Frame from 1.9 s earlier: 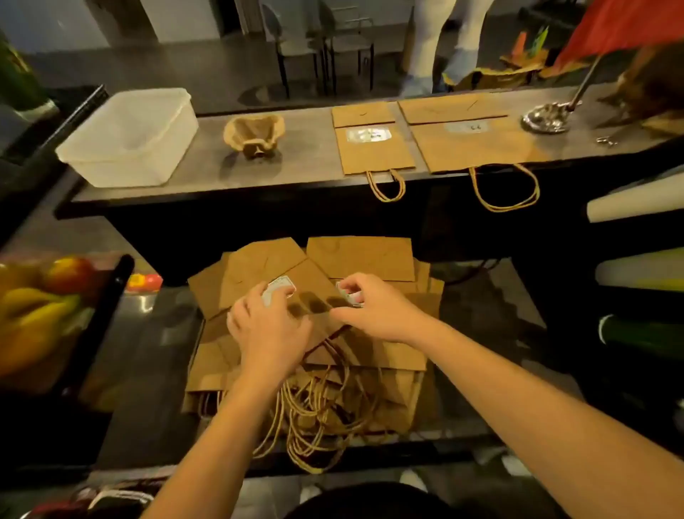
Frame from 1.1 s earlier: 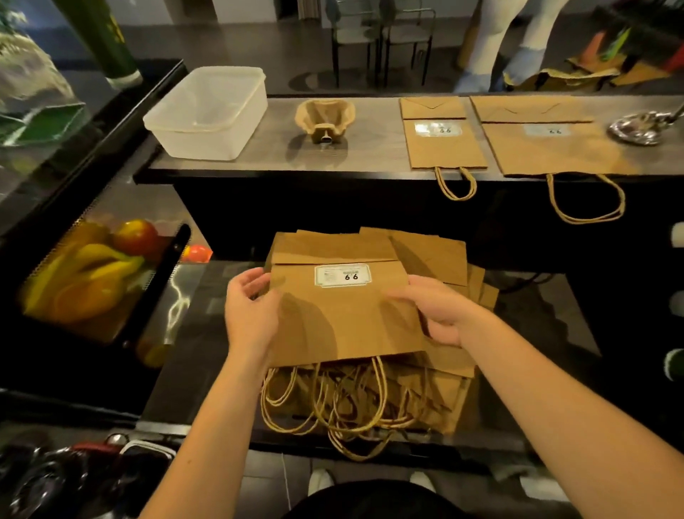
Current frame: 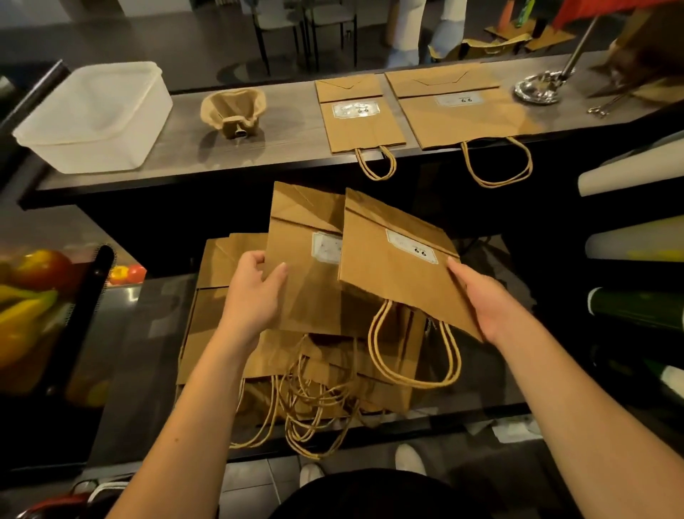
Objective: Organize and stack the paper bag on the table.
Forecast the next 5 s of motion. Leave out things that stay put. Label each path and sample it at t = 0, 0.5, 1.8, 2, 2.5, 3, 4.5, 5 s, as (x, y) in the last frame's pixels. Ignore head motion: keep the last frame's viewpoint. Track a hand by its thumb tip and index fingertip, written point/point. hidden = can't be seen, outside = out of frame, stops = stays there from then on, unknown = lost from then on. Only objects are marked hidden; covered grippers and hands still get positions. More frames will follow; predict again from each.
large brown paper bag: (404, 262) (413, 274) (358, 277) (353, 281) (373, 280) (354, 292) (405, 289) (400, 266)
large brown paper bag: (310, 262) (403, 346) hidden hidden hidden hidden hidden hidden
bunch of large brown paper bags: (219, 300) (219, 300) (238, 312) (222, 305) (263, 273) (240, 265) (338, 262) (367, 262)
left hand: (283, 263)/(271, 250) (324, 279)/(322, 275) (227, 328)/(179, 317) (193, 310)/(166, 305) (267, 257)/(262, 226) (220, 247)/(220, 217) (323, 243)/(332, 230) (365, 182)/(376, 193)
right hand: (445, 258)/(434, 270) (451, 280)/(443, 272) (394, 267)/(388, 259) (389, 268)/(383, 258) (408, 285)/(398, 273) (390, 297)/(378, 296) (456, 291)/(438, 279) (428, 279)/(409, 264)

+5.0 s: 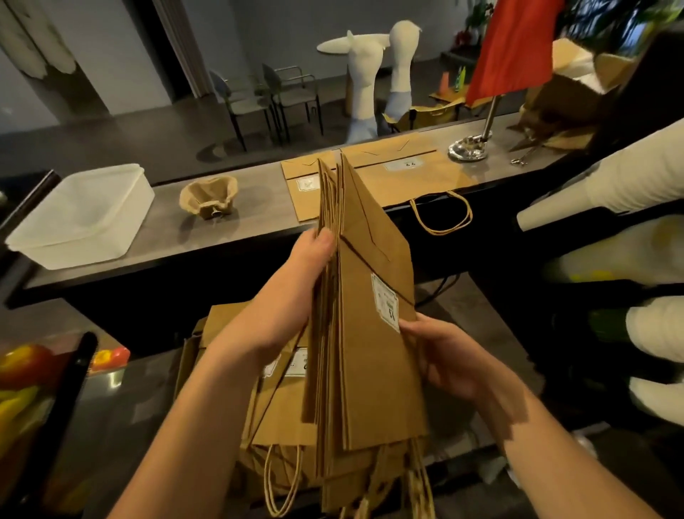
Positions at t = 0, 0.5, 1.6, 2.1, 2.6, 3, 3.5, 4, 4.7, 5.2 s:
large brown paper bag: (369, 316) (331, 266) (403, 165) (403, 159) (406, 159) (411, 161) stops
stack of small brown paper bags: hidden hidden (303, 299) (303, 299) (303, 299) (303, 299) (280, 362) (272, 363) (296, 327) (322, 252)
left hand: (324, 248)/(336, 255) (266, 136)/(267, 127) (404, 205)/(376, 180) (394, 205)/(378, 175) (400, 204)/(383, 171) (400, 240)/(391, 214) (297, 344)/(273, 326) (261, 373)/(226, 367) (293, 272)/(280, 254) (282, 116)/(288, 125)
right hand: (392, 325)/(377, 312) (378, 264)/(370, 259) (446, 170)/(445, 167) (446, 166)/(445, 158) (446, 173)/(445, 154) (392, 218)/(389, 212) (338, 337)/(348, 313) (303, 344)/(319, 333) (302, 304)/(290, 308) (310, 210)/(301, 209)

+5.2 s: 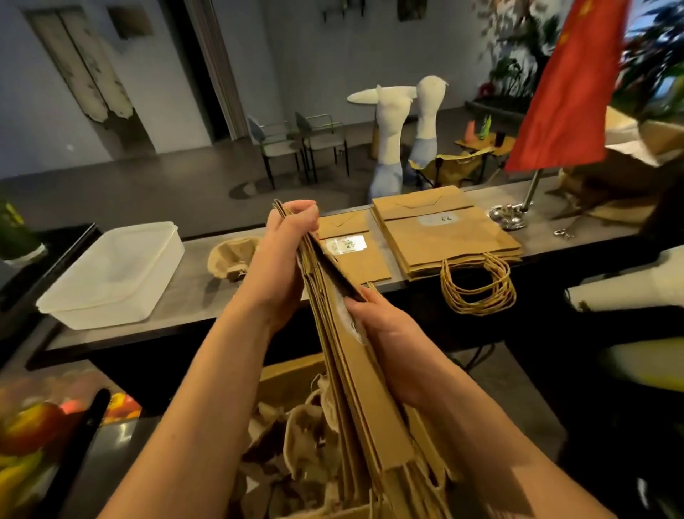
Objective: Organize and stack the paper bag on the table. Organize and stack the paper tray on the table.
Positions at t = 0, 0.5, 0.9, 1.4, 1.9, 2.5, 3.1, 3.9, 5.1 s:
stack of small brown paper bags: (353, 348) (375, 259) (347, 239) (344, 245) (345, 253) (340, 245) (346, 244) stops
molded pulp cup tray: hidden hidden hidden hidden hidden hidden hidden (259, 431) (252, 371)
left hand: (318, 209)/(323, 210) (360, 241)/(356, 231) (342, 230)/(332, 232) (339, 287)/(333, 250) (333, 299)/(331, 266) (331, 288)/(335, 257) (340, 279)/(331, 237) (296, 444)/(273, 412) (230, 373)/(267, 366)
right hand: (341, 300)/(330, 292) (379, 221)/(385, 207) (347, 233)/(355, 219) (356, 264)/(353, 253) (359, 274)/(360, 259) (358, 267)/(359, 253) (347, 259)/(340, 257) (343, 432)/(354, 395) (262, 412)/(249, 381)

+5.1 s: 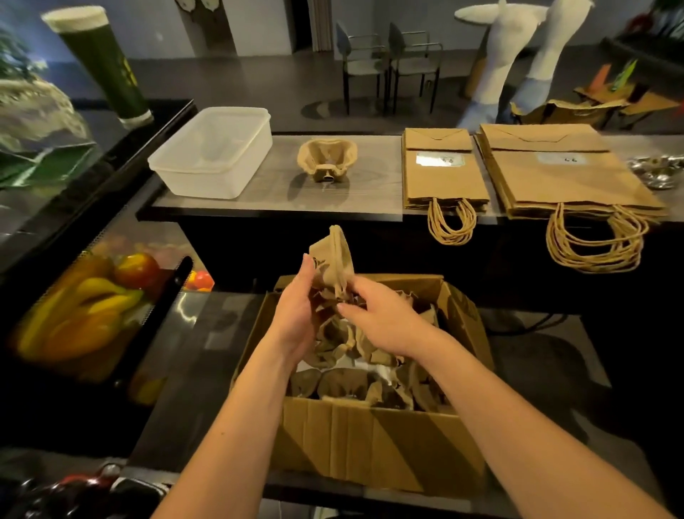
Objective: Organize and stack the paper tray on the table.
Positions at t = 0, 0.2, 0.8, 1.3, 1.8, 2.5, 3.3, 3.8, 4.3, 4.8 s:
molded pulp cup tray: (331, 265) (320, 269) (242, 291) (228, 303) (280, 309) (288, 311) (251, 312) (259, 311) (303, 323) (338, 324)
molded pulp cup tray: hidden hidden (311, 333) (303, 320) (325, 273) (297, 298) hidden hidden hidden hidden
molded pulp cup tray: hidden hidden hidden hidden hidden hidden (332, 332) (323, 325) (316, 311) (357, 310)
molded pulp cup tray: hidden hidden (381, 331) (381, 331) (381, 331) (381, 331) (381, 331) (381, 331) (388, 330) (395, 329)
left hand: (314, 260)/(343, 266) (304, 263)/(318, 261) (217, 295)/(251, 281) (204, 309)/(239, 296) (261, 305)/(291, 299) (270, 295)/(308, 297) (222, 314)/(257, 305) (231, 312)/(265, 303) (290, 316)/(315, 323) (327, 317)/(351, 324)
right hand: (337, 303)/(327, 274) (340, 307)/(328, 277) (309, 382)/(317, 350) (315, 314)/(325, 313) (351, 297)/(348, 272) (363, 310)/(329, 299) (344, 353)/(340, 345) (333, 329)/(331, 312) (330, 302)/(324, 295) (371, 312)/(366, 302)

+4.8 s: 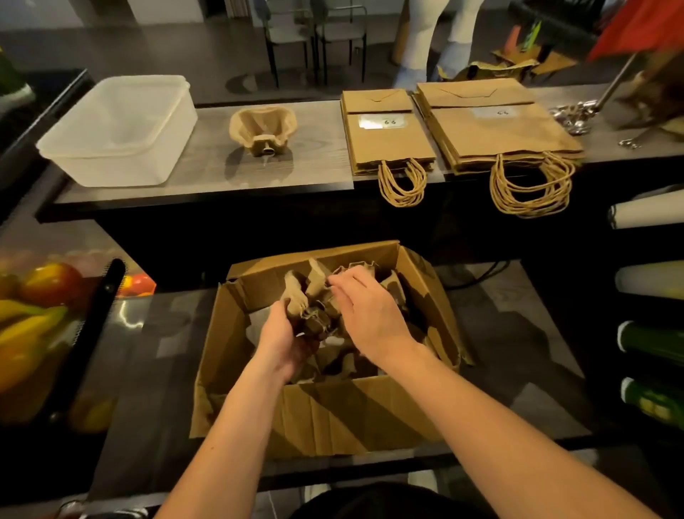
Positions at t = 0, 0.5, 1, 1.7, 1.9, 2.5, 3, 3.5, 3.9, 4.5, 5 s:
molded pulp cup tray: (302, 305) (324, 297) (292, 293) (335, 300) (320, 288) (297, 289) (339, 300) (322, 290) (318, 293) (316, 290) (276, 296)
molded pulp cup tray: hidden hidden hidden hidden (380, 336) (366, 282) (374, 304) (364, 270) (348, 279) hidden hidden
left hand: (290, 299)/(316, 303) (304, 294)/(335, 297) (269, 293)/(297, 286) (331, 296)/(333, 291) (305, 290)/(306, 284) (277, 291)/(285, 282) (324, 292)/(327, 288) (303, 285)/(330, 286) (299, 291)/(324, 290) (307, 282)/(312, 276) (258, 301)/(261, 291)
right hand: (336, 286)/(329, 278) (386, 285)/(376, 280) (397, 271)/(396, 264) (348, 282)/(333, 281) (373, 286)/(373, 273) (391, 268)/(372, 267) (353, 284)/(351, 270) (393, 259)/(366, 263) (370, 261)/(358, 259) (337, 278)/(336, 279) (351, 297)/(350, 286)

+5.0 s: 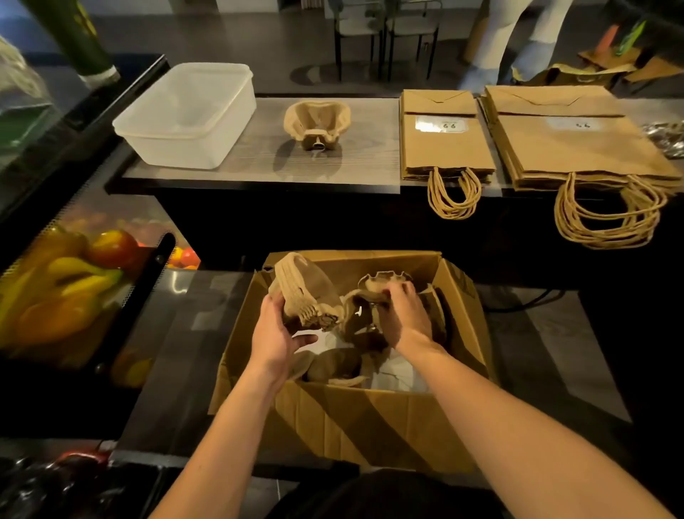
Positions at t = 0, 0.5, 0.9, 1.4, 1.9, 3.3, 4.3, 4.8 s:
molded pulp cup tray: (306, 292) (307, 309) (319, 304) (337, 297) (359, 306) (347, 291) (312, 302) (329, 292)
molded pulp cup tray: (366, 312) (332, 269) (339, 289) (370, 281) (376, 295) (366, 275) hidden hidden
molded pulp cup tray: hidden hidden hidden hidden hidden hidden (374, 280) (343, 271)
left hand: (287, 295)/(292, 285) (292, 305)/(298, 288) (306, 303)/(321, 285) (318, 295)/(340, 291) (342, 295)/(375, 308) (331, 289)/(357, 294) (288, 307)/(305, 297) (313, 299)/(337, 292)
right hand: (381, 304)/(381, 292) (358, 278)/(359, 267) (365, 297)/(367, 301) (392, 291)/(387, 288) (396, 285)/(389, 277) (363, 286)/(353, 278) (400, 301)/(394, 290) (371, 295)/(366, 280)

